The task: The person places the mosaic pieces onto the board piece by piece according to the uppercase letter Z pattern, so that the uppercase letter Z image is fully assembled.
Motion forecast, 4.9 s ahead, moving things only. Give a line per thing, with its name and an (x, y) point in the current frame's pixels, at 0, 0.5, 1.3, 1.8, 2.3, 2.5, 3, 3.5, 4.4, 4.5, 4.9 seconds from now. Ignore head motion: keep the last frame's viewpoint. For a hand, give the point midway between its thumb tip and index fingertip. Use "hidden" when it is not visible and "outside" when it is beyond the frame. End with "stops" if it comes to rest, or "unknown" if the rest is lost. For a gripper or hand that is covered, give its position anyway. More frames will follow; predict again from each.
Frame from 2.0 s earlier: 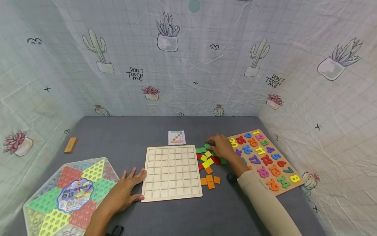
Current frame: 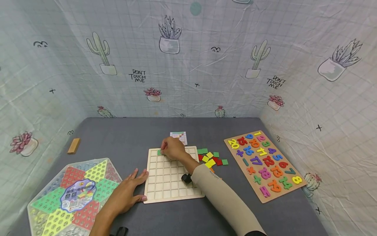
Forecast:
green square tile: (200, 151) (200, 151) (200, 151) (196, 148) (175, 151) (169, 151) (166, 152) stops
green square tile: (205, 151) (205, 151) (205, 151) (205, 151) (205, 151) (205, 151) (205, 151) (205, 151) (205, 152) (204, 153) (196, 151)
right hand: (160, 152) (169, 151) (197, 151) (193, 148) (175, 150) (170, 150) (166, 152) (175, 149) (203, 153) (203, 153) (195, 149)

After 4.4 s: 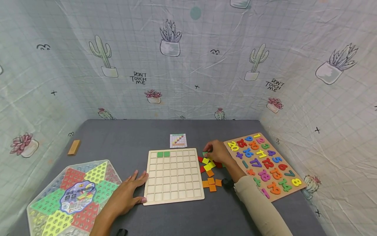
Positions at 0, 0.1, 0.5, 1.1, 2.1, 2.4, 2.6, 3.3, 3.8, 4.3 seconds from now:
green square tile: (205, 154) (204, 155) (196, 152) (175, 153) stops
green square tile: (217, 156) (217, 156) (217, 156) (217, 156) (217, 156) (217, 156) (217, 156) (217, 156) (203, 152) (185, 152)
right hand: (203, 154) (203, 154) (195, 151) (175, 152) (184, 150) (198, 150) (208, 153) (214, 156) (202, 151) (185, 151)

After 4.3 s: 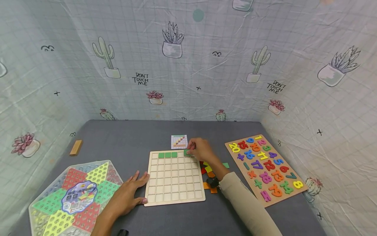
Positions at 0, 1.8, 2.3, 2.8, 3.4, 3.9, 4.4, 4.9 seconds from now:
green square tile: (226, 165) (226, 165) (226, 166) (213, 157) (190, 154) stops
right hand: (186, 152) (218, 161) (223, 167) (213, 158) (190, 154) (186, 155) (186, 153) (191, 153)

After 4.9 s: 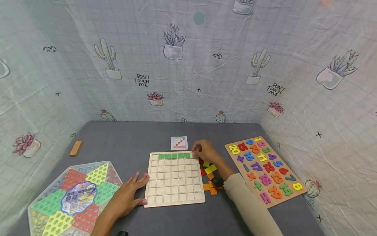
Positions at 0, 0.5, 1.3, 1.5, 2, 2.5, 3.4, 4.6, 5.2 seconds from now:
red quarter-circle tile: (201, 162) (201, 162) (191, 161) (188, 161) stops
yellow square tile: (206, 164) (206, 164) (206, 164) (206, 164) (206, 164) (206, 164) (198, 161) (181, 161) (181, 161)
right hand: (191, 154) (201, 163) (189, 158) (185, 159) (186, 160) (200, 161) (198, 160) (182, 160) (199, 168)

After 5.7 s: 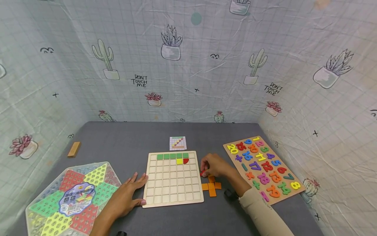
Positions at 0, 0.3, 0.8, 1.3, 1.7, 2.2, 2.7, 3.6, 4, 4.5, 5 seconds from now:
red quarter-circle tile: (203, 172) (200, 166) (189, 166) (180, 167) stops
yellow square tile: (210, 159) (210, 159) (210, 159) (210, 159) (210, 159) (210, 159) (208, 160) (205, 161) (201, 162) (181, 164) (173, 168)
right hand: (201, 174) (198, 167) (188, 165) (179, 166) (178, 167) (181, 164) (201, 156) (204, 160) (200, 161) (179, 164) (171, 167)

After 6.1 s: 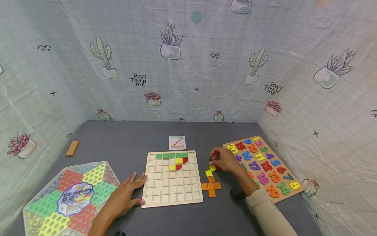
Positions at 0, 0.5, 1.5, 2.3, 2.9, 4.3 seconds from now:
red quarter-circle tile: (216, 163) (216, 163) (190, 158) (175, 174) (172, 175) (172, 175)
right hand: (209, 161) (214, 165) (188, 159) (174, 174) (170, 174) (171, 176)

